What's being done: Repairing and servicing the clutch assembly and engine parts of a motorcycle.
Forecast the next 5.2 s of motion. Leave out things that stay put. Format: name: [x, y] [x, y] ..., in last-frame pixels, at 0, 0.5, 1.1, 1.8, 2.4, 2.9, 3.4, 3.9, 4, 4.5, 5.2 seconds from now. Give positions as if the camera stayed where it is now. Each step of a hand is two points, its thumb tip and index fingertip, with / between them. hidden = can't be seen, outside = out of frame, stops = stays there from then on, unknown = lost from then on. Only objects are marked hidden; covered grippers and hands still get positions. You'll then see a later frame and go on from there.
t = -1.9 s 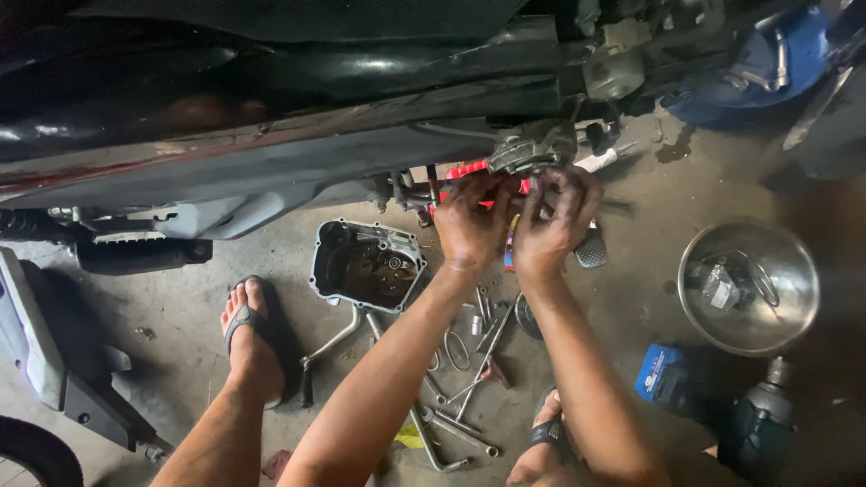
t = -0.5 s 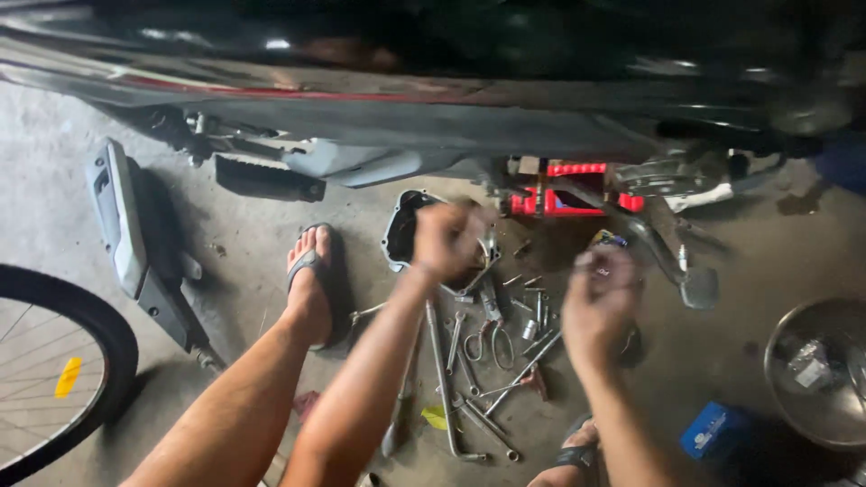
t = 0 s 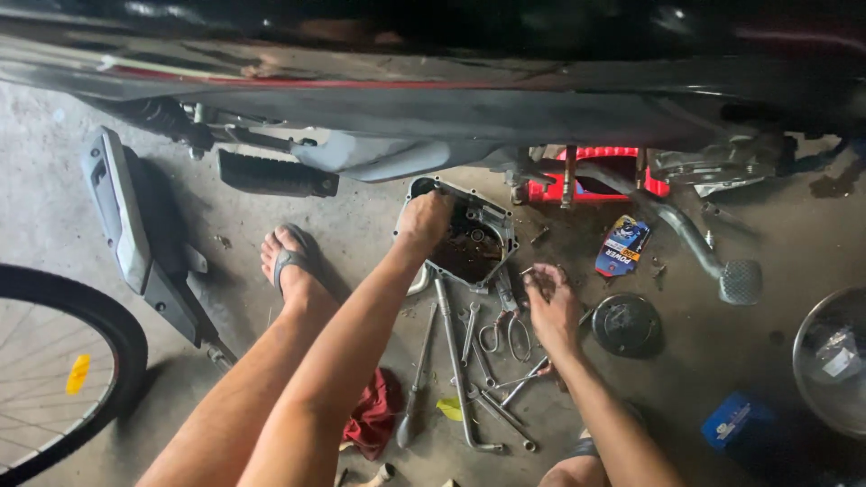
T-handle socket wrench: [533, 372] [533, 372] [533, 372] [533, 372] [533, 372] [533, 372] [533, 372] [533, 372] [533, 372] [533, 372] [570, 344]
left hand: [443, 216]/[440, 217] [441, 213]/[436, 219] [449, 197]/[446, 190] [446, 209]/[446, 216] [440, 213]/[439, 215] [432, 214]/[430, 218] [445, 214]/[436, 214] [535, 312]/[538, 324] [540, 332]/[542, 338] [545, 353]/[539, 348] [549, 346]/[542, 351]
right hand: [528, 281]/[534, 272] [559, 312]/[559, 303] [561, 314]/[561, 306] [557, 320]/[557, 313] [558, 327]/[558, 323] [588, 350]/[588, 346] [504, 398]/[506, 408] [511, 389]/[515, 396] [511, 390]/[514, 398] [528, 389]/[535, 388] [536, 388]/[541, 393]

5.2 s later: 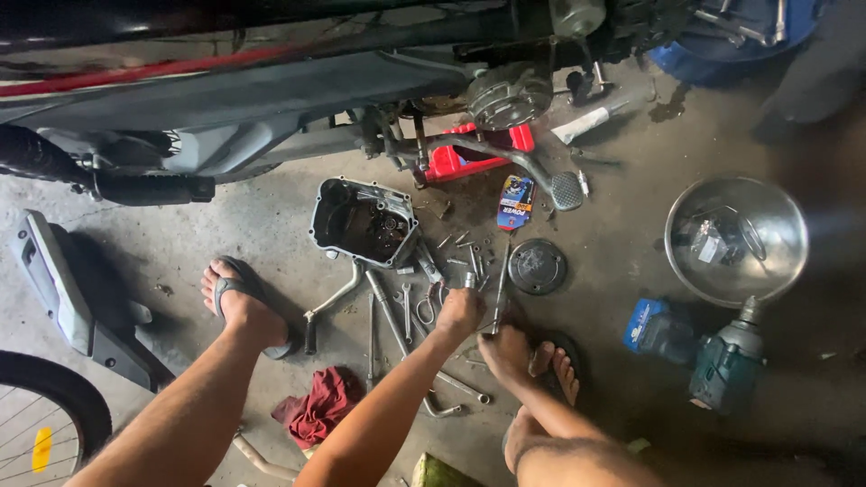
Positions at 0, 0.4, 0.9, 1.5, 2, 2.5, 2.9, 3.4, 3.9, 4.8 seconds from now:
T-handle socket wrench: [501, 292] [516, 289] [541, 311] [545, 283] [546, 269] [546, 250] [531, 223] stops
small metal bolt: hidden hidden [487, 250] [525, 207] [527, 187] [525, 158] hidden hidden hidden hidden
left hand: [483, 300]/[479, 307] [462, 293]/[454, 289] [476, 245]/[484, 241] [514, 208]/[526, 201] [517, 189]/[527, 180] [515, 155]/[525, 152] [500, 121]/[506, 118] [506, 122]/[523, 117] [508, 113]/[514, 121] [518, 102]/[535, 106]
right hand: [481, 341]/[489, 346] [512, 333]/[514, 331] [558, 364]/[556, 355] [561, 350]/[559, 352] [568, 334]/[556, 343] [555, 302]/[542, 312] [534, 265]/[525, 279] [542, 256]/[529, 265] [529, 219]/[522, 227] [513, 157]/[518, 172]

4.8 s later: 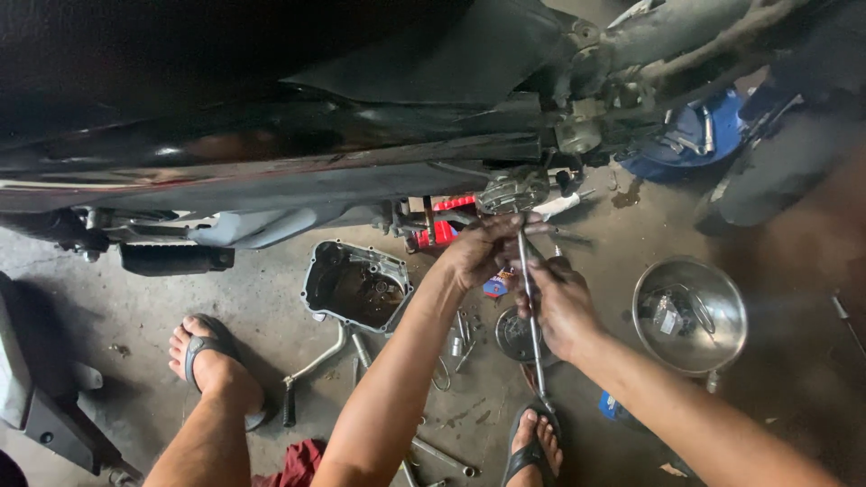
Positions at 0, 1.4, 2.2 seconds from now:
T-handle socket wrench: [532, 311] [530, 304] [520, 347]
left hand: [522, 216]/[533, 218] [477, 250]/[484, 240] [490, 245]/[498, 251]
right hand: [516, 258]/[519, 269] [531, 249]/[520, 271] [506, 305]/[498, 312]

